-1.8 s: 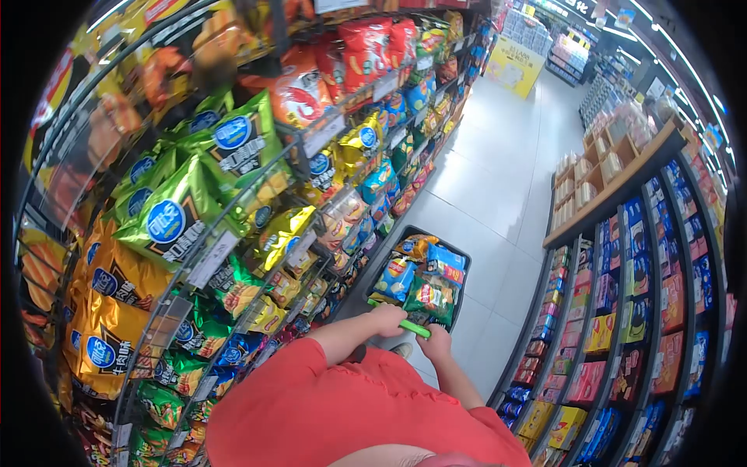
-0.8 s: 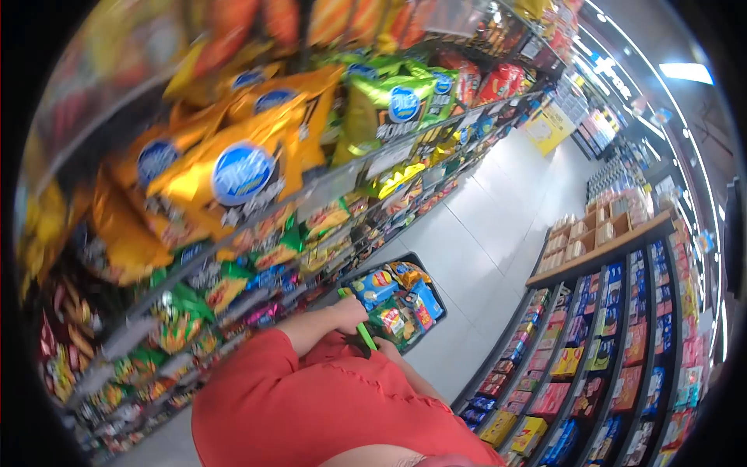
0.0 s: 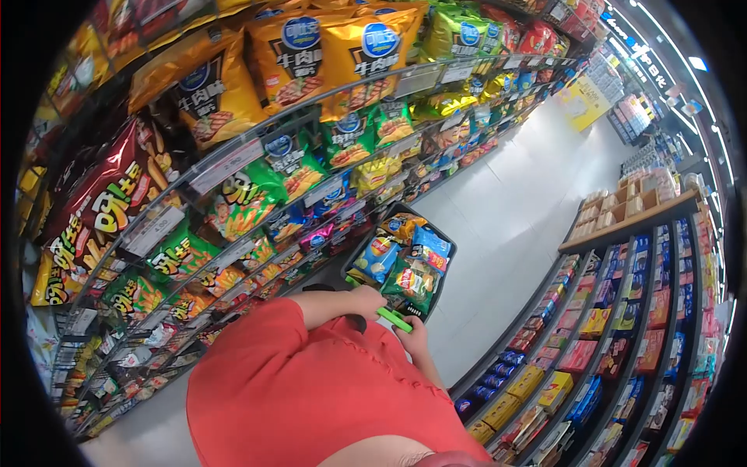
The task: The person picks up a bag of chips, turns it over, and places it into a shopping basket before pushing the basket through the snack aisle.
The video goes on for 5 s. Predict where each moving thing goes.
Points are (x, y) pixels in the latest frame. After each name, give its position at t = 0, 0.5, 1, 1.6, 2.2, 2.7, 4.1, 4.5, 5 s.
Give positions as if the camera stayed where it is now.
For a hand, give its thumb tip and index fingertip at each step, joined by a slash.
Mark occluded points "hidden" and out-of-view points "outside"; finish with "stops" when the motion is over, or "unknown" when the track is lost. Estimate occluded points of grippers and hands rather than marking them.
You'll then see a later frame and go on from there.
black shopping basket with green handle, filled with chip bags: (400, 262) (363, 294) (336, 311) (318, 336) (298, 362) (278, 380) (224, 436) (213, 450) (199, 458)
left hand: (374, 318)/(374, 308) (324, 330)/(328, 324) (299, 343)/(302, 335) (287, 377)/(286, 368) (286, 416)/(282, 405) (265, 418)/(264, 411) (220, 466)/(218, 460) outside (184, 464)/(186, 461)
right hand: (393, 327)/(402, 323) (335, 351)/(343, 351) (312, 363)/(319, 361) (311, 392)/(317, 385) (309, 420)/(315, 415) (288, 429)/(293, 423) outside/(238, 466) outside outside

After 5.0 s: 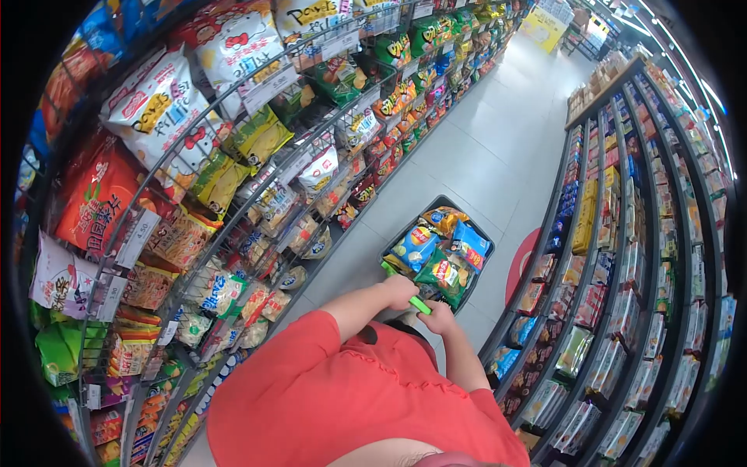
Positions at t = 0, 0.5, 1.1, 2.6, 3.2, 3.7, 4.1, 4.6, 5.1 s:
black shopping basket with green handle, filled with chip bags: (438, 253) (413, 276) (410, 282) (383, 333) (341, 370) (328, 398) (320, 411) (315, 420) (304, 425)
left hand: (407, 303)/(407, 298) (386, 329)/(386, 321) (393, 346)/(390, 338) (362, 380)/(361, 373) (326, 404)/(328, 399) (322, 426)/(323, 422) (320, 445)/(321, 440) (307, 447)/(308, 443) (293, 449)/(294, 441)
right hand: (419, 315)/(423, 310) (399, 339)/(403, 336) (405, 355)/(411, 350) (373, 393)/(378, 388) (338, 413)/(341, 411) (342, 434)/(341, 433) (343, 449)/(343, 449) (328, 454)/(328, 453) (308, 454)/(312, 452)

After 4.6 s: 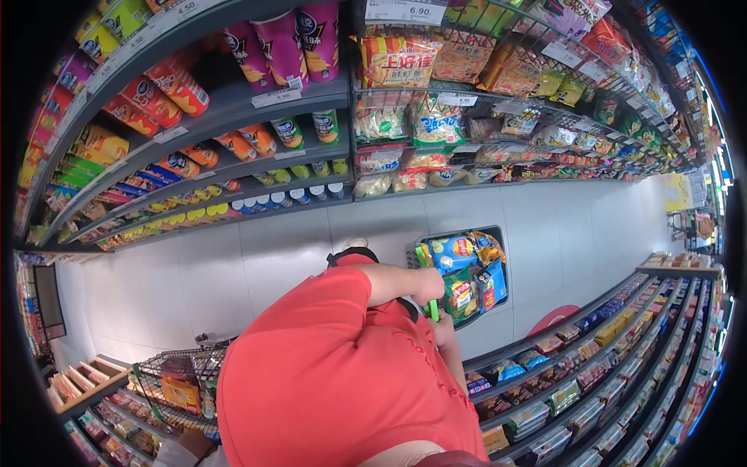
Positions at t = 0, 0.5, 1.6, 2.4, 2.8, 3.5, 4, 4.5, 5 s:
black shopping basket with green handle, filled with chip bags: (461, 274) (450, 271) (446, 233) (475, 223) (500, 224) (530, 226) (543, 214) (553, 201) (569, 200)
left hand: (421, 298)/(424, 295) (411, 289)/(415, 284) (401, 266)/(400, 263) (424, 254)/(423, 250) (453, 247)/(451, 241) (487, 237)/(482, 230) (509, 232)/(505, 227) (531, 225)/(527, 222) (548, 216)/(542, 212)
right hand: (424, 320)/(424, 320) (410, 308)/(411, 309) (394, 284)/(402, 287) (425, 276)/(431, 278) (453, 268)/(455, 269) (485, 256)/(483, 256) (508, 248)/(508, 249) (527, 238)/(527, 242) (547, 225)/(546, 229)

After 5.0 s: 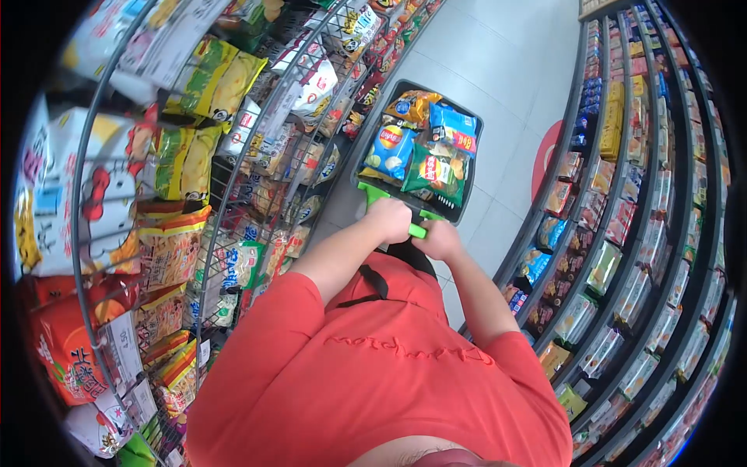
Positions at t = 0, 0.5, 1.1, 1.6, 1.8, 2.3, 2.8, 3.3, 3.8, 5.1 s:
black shopping basket with green handle, filled with chip bags: (419, 152) (456, 103) (469, 78) (472, 48) (481, 34) (500, 12) outside outside outside outside
left hand: (403, 231)/(395, 226) (426, 167)/(416, 162) (436, 126)/(423, 123) (454, 94)/(444, 92) (467, 78)/(458, 77) (486, 41)/(476, 41) (499, 12)/(489, 11) outside outside outside
right hand: (414, 240)/(419, 235) (438, 175)/(444, 175) (444, 138)/(445, 138) (464, 105)/(463, 105) (476, 89)/(478, 92) (499, 48)/(497, 51) (506, 18)/(504, 21) outside outside outside

